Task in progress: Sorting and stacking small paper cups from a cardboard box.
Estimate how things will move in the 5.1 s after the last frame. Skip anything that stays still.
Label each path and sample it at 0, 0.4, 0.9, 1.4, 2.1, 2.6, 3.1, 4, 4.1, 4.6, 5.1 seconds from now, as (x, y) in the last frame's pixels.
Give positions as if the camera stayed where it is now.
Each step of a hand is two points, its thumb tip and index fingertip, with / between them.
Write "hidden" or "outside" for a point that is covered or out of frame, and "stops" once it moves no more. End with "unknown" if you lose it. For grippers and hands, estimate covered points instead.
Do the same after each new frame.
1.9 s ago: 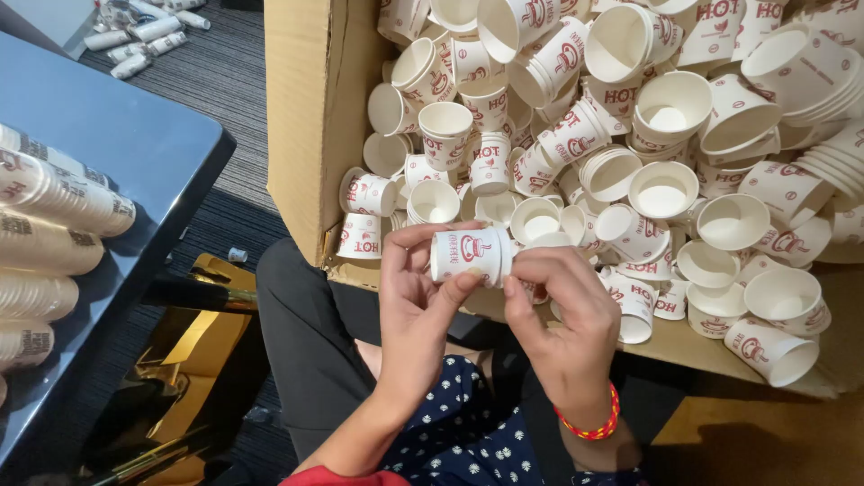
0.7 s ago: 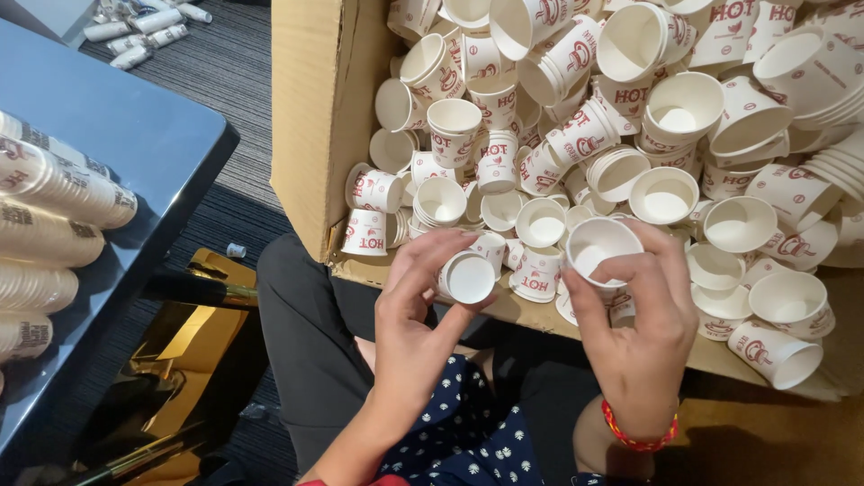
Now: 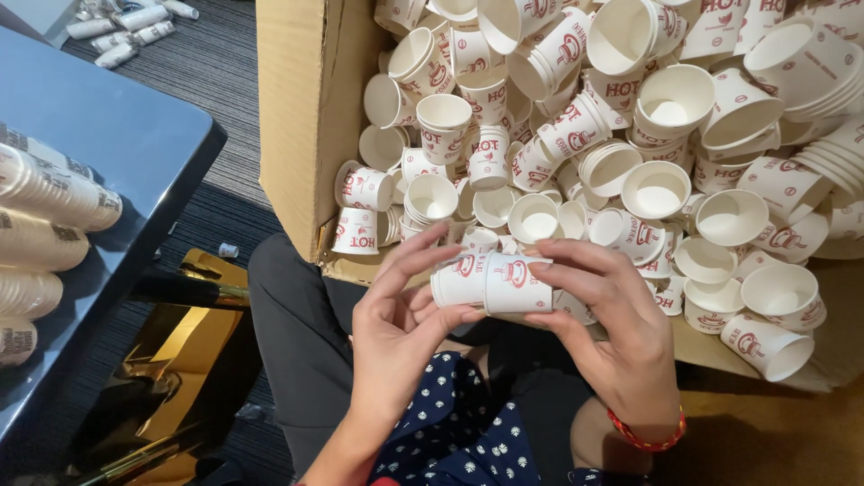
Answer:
stack of small paper cups: (462, 281) (477, 295) (317, 287) (302, 311) (332, 319) (338, 320) (341, 321) (343, 324) (343, 322) (358, 324) (373, 310)
small white paper cup: (518, 283) (501, 295) hidden hidden hidden hidden hidden hidden hidden hidden hidden
large cardboard box of cups: (574, 169) (574, 169) (560, 172) (613, 96) (619, 100) (617, 102) (615, 107) (611, 117) (611, 124) (598, 134) (597, 153)
left hand: (471, 309)/(454, 249) (471, 324)/(454, 257) (309, 312)/(284, 285) (292, 333)/(275, 309) (317, 336)/(308, 313) (323, 336)/(316, 316) (326, 338)/(318, 318) (330, 341)/(320, 321) (328, 341)/(319, 320) (344, 339)/(335, 317) (359, 326)/(349, 296)
right hand: (529, 315)/(546, 264) (519, 318)/(523, 269) (491, 308)/(483, 294) (572, 118)/(607, 96) (600, 66)/(640, 27) (589, 73)/(628, 34) (584, 86)/(627, 58) (546, 138)/(586, 115) (539, 164)/(575, 142) (513, 231)/(522, 231) (506, 271)/(494, 264)

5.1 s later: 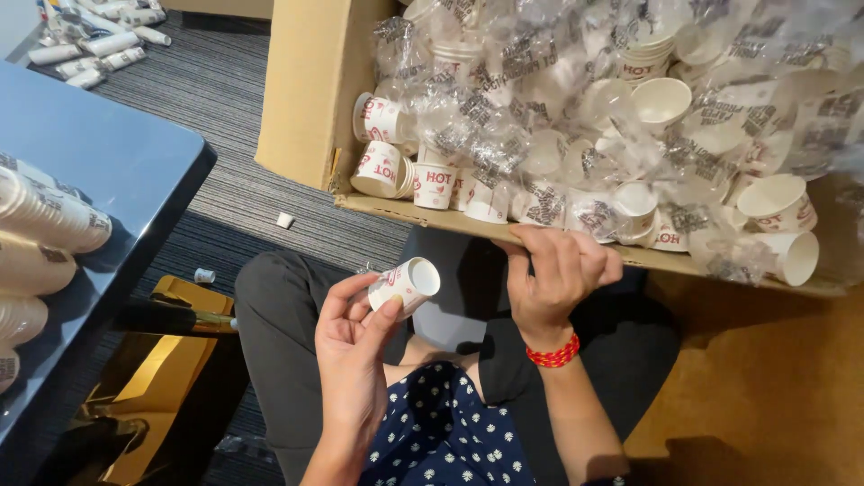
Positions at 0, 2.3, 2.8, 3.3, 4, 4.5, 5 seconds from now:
stack of small paper cups: (402, 286) (467, 238) (465, 238) (473, 242) (479, 224) (474, 228) (473, 247)
large cardboard box of cups: (594, 124) (572, 156) stops
bunch of clear plastic wrappers: (553, 94) (553, 94) (472, 44) (616, 25) (764, 286) (709, 409) (662, 397)
left hand: (392, 302)/(377, 276) (454, 250)/(399, 167) (453, 252)/(401, 168) (461, 254)/(408, 171) (468, 236)/(414, 149) (462, 243)/(408, 152) (459, 263)/(405, 168)

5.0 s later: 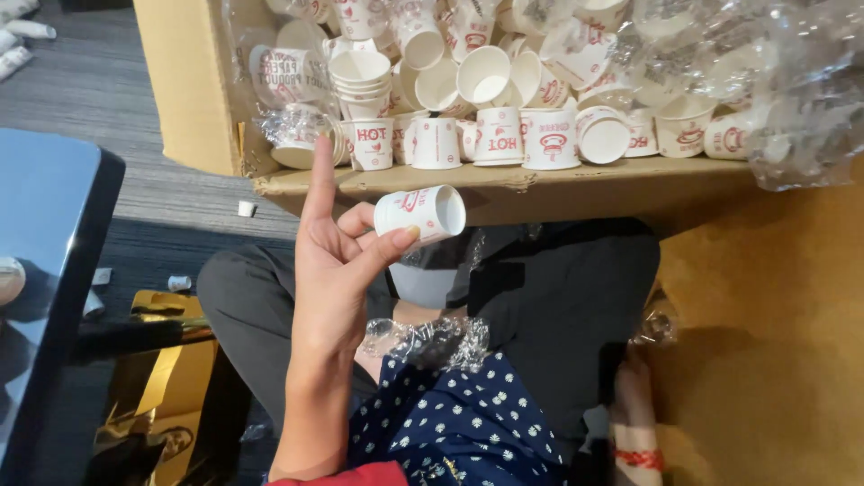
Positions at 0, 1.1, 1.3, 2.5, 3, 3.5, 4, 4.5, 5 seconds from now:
clear plastic wrapper: (429, 340) (700, 276) (725, 325) hidden hidden hidden hidden hidden hidden
crumpled clear plastic wrappers: (283, 74) (283, 74) (283, 74) (283, 74) (345, 1) (571, 150) (725, 252) (711, 268) (700, 281)
left hand: (406, 236)/(326, 141) (413, 226)/(323, 129) (415, 225)/(328, 130) (415, 238)/(328, 149) (405, 236)/(315, 144) (403, 232)/(310, 144) (407, 223)/(313, 131) (409, 222)/(313, 129) (405, 251)/(310, 153)
right hand: (641, 353)/(667, 336) (668, 289)/(669, 275) (679, 302)/(687, 293) (310, 131)/outside outside unknown

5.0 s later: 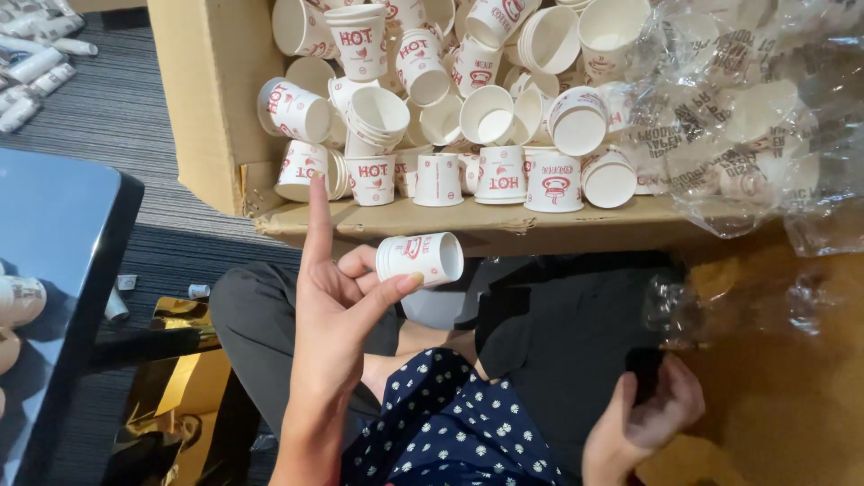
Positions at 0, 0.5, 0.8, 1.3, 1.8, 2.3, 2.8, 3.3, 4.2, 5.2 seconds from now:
stack of small paper cups: (420, 259) (417, 261) (418, 270) (407, 268) (412, 258) (401, 250) (380, 254) (382, 259) (385, 266) (395, 293)
large cardboard box of cups: (527, 119) (527, 119) (527, 119) (527, 119) (527, 119) (487, 131) (495, 129) (518, 136) (527, 125) (533, 123)
clear plastic wrapper: (491, 270) (491, 270) (491, 270) (491, 270) (491, 270) (493, 252) (614, 314) hidden hidden hidden
left hand: (409, 283)/(318, 185) (406, 284)/(313, 190) (408, 291)/(315, 195) (397, 287)/(305, 192) (405, 281)/(305, 181) (406, 271)/(324, 175) (391, 263)/(355, 211) (395, 266)/(355, 211) (390, 278)/(359, 216) (403, 303)/(363, 222)
right hand: (635, 375)/(670, 366) (679, 310)/(675, 283) (654, 369)/(646, 358) (584, 299)/(590, 295) (457, 309)/(447, 278) (485, 238)/(483, 218) (618, 323)/(617, 308) (619, 402)/(635, 371) (712, 231)/(737, 218) (732, 290)/(758, 276)

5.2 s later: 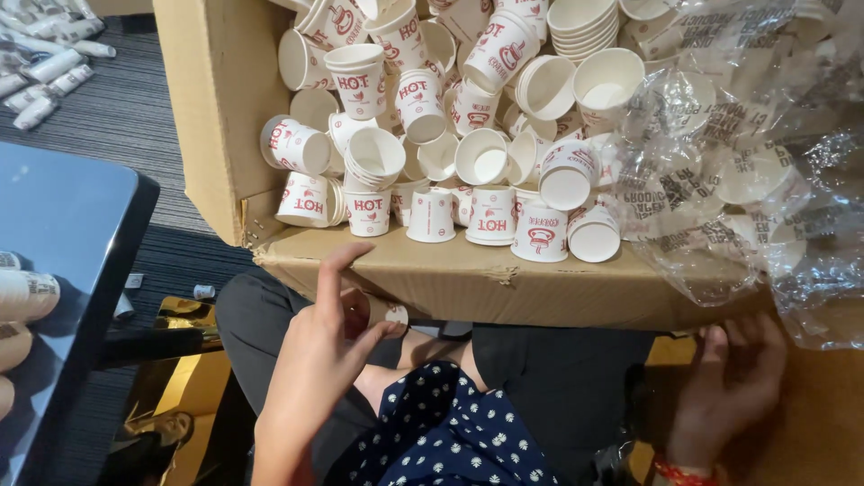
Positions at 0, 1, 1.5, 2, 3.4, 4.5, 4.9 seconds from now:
stack of small paper cups: (383, 316) (381, 165) (405, 183) (416, 198) (314, 339) (370, 304) (302, 289)
large cardboard box of cups: (533, 155) (516, 139) (511, 119) (511, 119) (484, 117) (475, 118) (475, 118)
small white paper cup: (567, 175) (567, 175) (552, 140) (481, 165) (329, 338) (384, 308) hidden
small white paper cup: hidden hidden hidden hidden (408, 180) (412, 229) (391, 171)
left hand: (391, 326)/(357, 244) (338, 178)/(330, 113) (363, 187)/(389, 150) (386, 195)/(415, 167) (287, 332)/(279, 295) (341, 298)/(325, 234) (283, 307)/(265, 268)
right hand: (723, 334)/(751, 323) (544, 253)/(557, 231) (550, 161)/(564, 113) (510, 170)/(499, 122) (423, 224)/(434, 205) (421, 255)/(418, 231) (422, 198)/(425, 189)

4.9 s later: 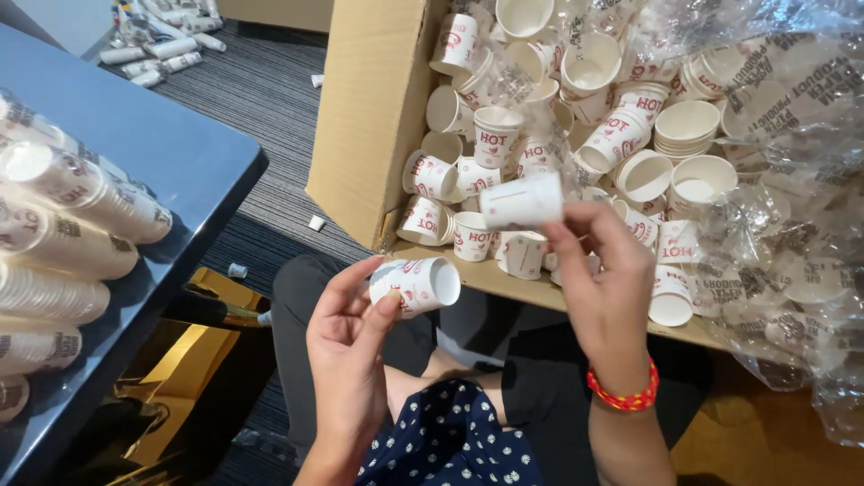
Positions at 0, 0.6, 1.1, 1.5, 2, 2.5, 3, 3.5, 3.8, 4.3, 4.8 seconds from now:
stack of small paper cups: (414, 286) (476, 266) (477, 280) (478, 285) (456, 335) (443, 327) (450, 329) (456, 343) (471, 342) (455, 334) (444, 347)
small white paper cup: (521, 203) (491, 265) hidden hidden hidden hidden hidden hidden hidden hidden hidden
short stack of paper cups: hidden (580, 255) (578, 238) (570, 246) (573, 232) (549, 269) (549, 269) (549, 269) (549, 269) hidden hidden
small white paper cup: hidden hidden hidden (529, 251) (501, 255) stops
white paper cup with red print: hidden hidden hidden hidden hidden (683, 248) (518, 322) (509, 330) hidden hidden hidden
white paper cup with red print: hidden hidden hidden hidden hidden hidden hidden hidden hidden (515, 332) (496, 338)
left hand: (398, 298)/(384, 259) (465, 291)/(451, 262) (472, 307)/(465, 289) (471, 310)/(466, 293) (430, 339)/(434, 319) (419, 334)/(421, 315) (438, 345)/(432, 321) (449, 351)/(442, 320) (448, 356)/(438, 316) (451, 357)/(436, 321) (448, 370)/(431, 325)
right hand: (543, 233)/(547, 226) (579, 293)/(626, 235) (590, 265)/(613, 253) (594, 268)/(599, 248) (607, 269)/(601, 252) (650, 273)/(715, 242) (492, 347)/(544, 287) (515, 356)/(530, 299) (510, 346)/(529, 307) (526, 361)/(530, 312) (481, 370)/(517, 320)

